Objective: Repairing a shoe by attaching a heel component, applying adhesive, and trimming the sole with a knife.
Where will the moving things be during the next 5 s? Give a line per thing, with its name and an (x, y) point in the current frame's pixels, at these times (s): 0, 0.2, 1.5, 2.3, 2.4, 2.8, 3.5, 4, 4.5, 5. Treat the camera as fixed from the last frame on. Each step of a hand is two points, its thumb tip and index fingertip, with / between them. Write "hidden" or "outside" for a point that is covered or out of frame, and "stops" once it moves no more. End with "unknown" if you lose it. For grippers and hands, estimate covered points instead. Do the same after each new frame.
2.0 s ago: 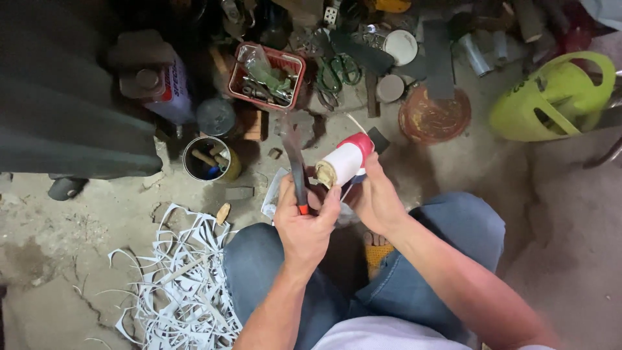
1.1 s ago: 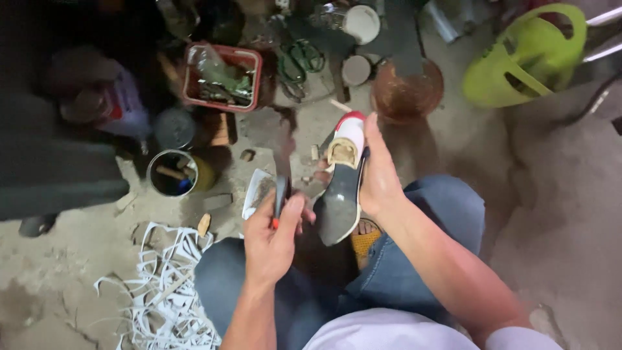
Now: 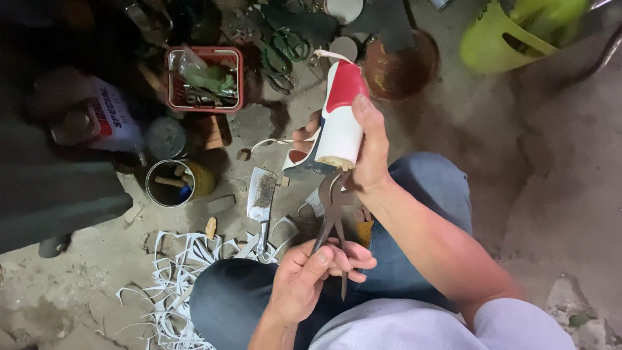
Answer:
red, white and navy high-heeled shoe: (333, 126) (334, 127) (331, 122) (326, 131) (326, 134) (321, 148) (316, 161) (318, 154) (320, 158) (335, 148)
left hand: (327, 251)/(346, 268) (323, 254)/(341, 271) (317, 260)/(339, 260) (320, 262)/(347, 265) (324, 266)/(349, 271) (331, 261)/(354, 268) (332, 248)/(340, 268) (330, 245)/(341, 270) (336, 244)/(345, 265) (331, 247)/(341, 272)
right hand: (365, 102)/(324, 100) (356, 111)/(320, 105) (343, 111)/(328, 77) (361, 109)/(322, 110) (362, 108)/(317, 105) (364, 105)/(317, 111) (359, 113)/(319, 122) (357, 104)/(320, 121) (364, 106)/(326, 121) (381, 104)/(342, 115)

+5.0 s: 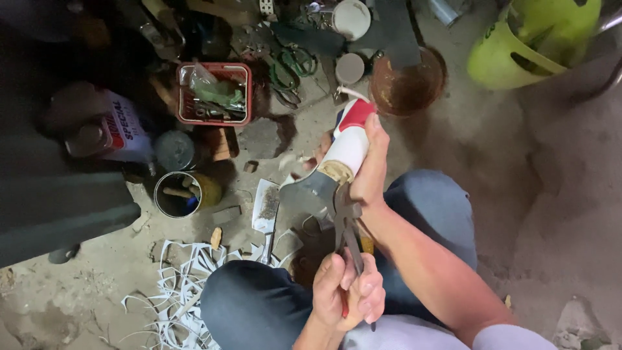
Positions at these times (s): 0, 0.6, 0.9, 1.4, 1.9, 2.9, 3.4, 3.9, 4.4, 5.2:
red, white and navy high-heeled shoe: (335, 160) (346, 152) (368, 126) (409, 141) (433, 152) (263, 208) (212, 189) (209, 184) (210, 186) (196, 196)
metal cobbler's pliers: (345, 224) (299, 232) (202, 248) (260, 172) (265, 184) (277, 209) (286, 231) stops
thin wooden wedge: hidden (288, 183) (176, 193) (258, 143) (269, 142) hidden hidden hidden hidden hidden
left hand: (333, 257)/(344, 282) (300, 270)/(309, 290) (219, 282)/(226, 277) (258, 190)/(252, 191) (268, 195)/(262, 198) (265, 225)/(230, 179) (230, 189)/(162, 174) (248, 197)/(158, 185) (240, 200)/(197, 187) (203, 197)/(120, 182)
right hand: (380, 118)/(342, 128) (389, 91)/(352, 107) (426, 72)/(374, 73) (390, 142)/(437, 96) (468, 117)/(440, 108) (250, 139)/(230, 171) (239, 138)/(231, 146) (236, 157)/(229, 162) (256, 130)/(226, 156) (230, 181)/(228, 151)

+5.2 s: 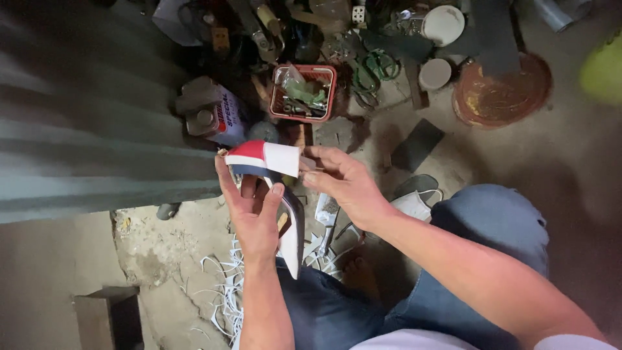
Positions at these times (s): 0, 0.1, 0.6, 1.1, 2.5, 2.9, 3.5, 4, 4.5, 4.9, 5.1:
red, white and navy high-heeled shoe: (274, 185) (274, 185) (268, 220) (291, 254) (323, 261) (331, 261) (337, 259) stops
small wooden block: (307, 162) (305, 161) (312, 163) (334, 174) (369, 211) (358, 190) (340, 203) (320, 217) (318, 222) (320, 217) (316, 213)
left hand: (280, 187)/(218, 162) (276, 188)/(215, 163) (249, 203)/(224, 158) (272, 228)/(283, 201) (307, 244)/(286, 202) (315, 238)/(304, 209) (323, 240)/(308, 201) (321, 238)/(295, 203) (322, 240)/(294, 202) (321, 239)/(301, 202) (317, 234)/(295, 199)
right hand: (306, 177)/(308, 148) (308, 171)/(306, 149) (326, 159)/(312, 154) (334, 170)/(332, 173) (371, 229)/(352, 208) (351, 204)/(350, 169) (347, 219)/(336, 192) (324, 222)/(315, 213) (322, 228)/(314, 188) (321, 225)/(308, 200) (321, 228)/(309, 201)

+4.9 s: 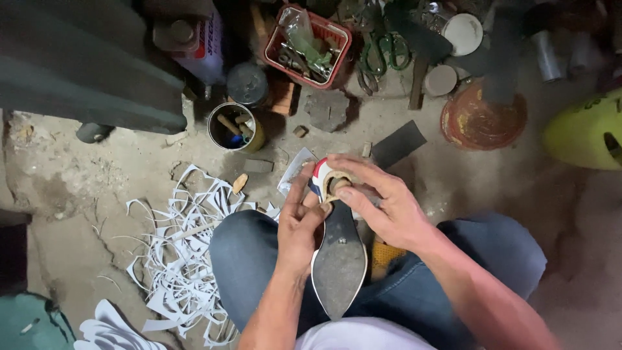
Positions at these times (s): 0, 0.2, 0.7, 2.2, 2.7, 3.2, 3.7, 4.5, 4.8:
red, white and navy high-heeled shoe: (337, 236) (334, 233) (333, 212) (312, 201) (323, 207) (327, 209) (326, 204) (320, 193) (321, 192)
small wooden block: (341, 186) (337, 181) (347, 158) (371, 139) (334, 160) (336, 165) (340, 169) (338, 193) (346, 187)
left hand: (324, 209)/(308, 166) (320, 203)/(302, 161) (307, 198)/(330, 178) (296, 188)/(319, 173) (310, 190)/(330, 180) (315, 191)/(327, 186) (316, 188)/(329, 178) (314, 202)/(324, 185) (313, 204)/(321, 182)
right hand: (340, 195)/(331, 165) (337, 198)/(333, 166) (348, 171)/(354, 149) (387, 146)/(372, 128) (344, 175)/(343, 157) (350, 170)/(348, 158) (344, 179)/(339, 160) (332, 210)/(354, 154) (339, 206)/(343, 164)

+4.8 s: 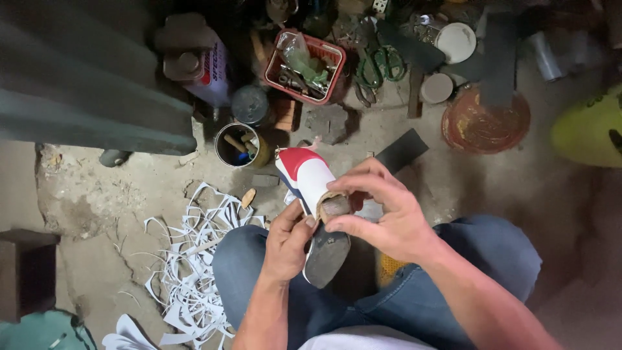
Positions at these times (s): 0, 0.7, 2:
small wooden block: (335, 206) (331, 180) (338, 173)
left hand: (310, 221)/(317, 199) (313, 201)/(328, 190) (306, 208)/(320, 189)
right hand: (330, 225)/(331, 185) (330, 191)/(329, 174) (341, 187)/(338, 164)

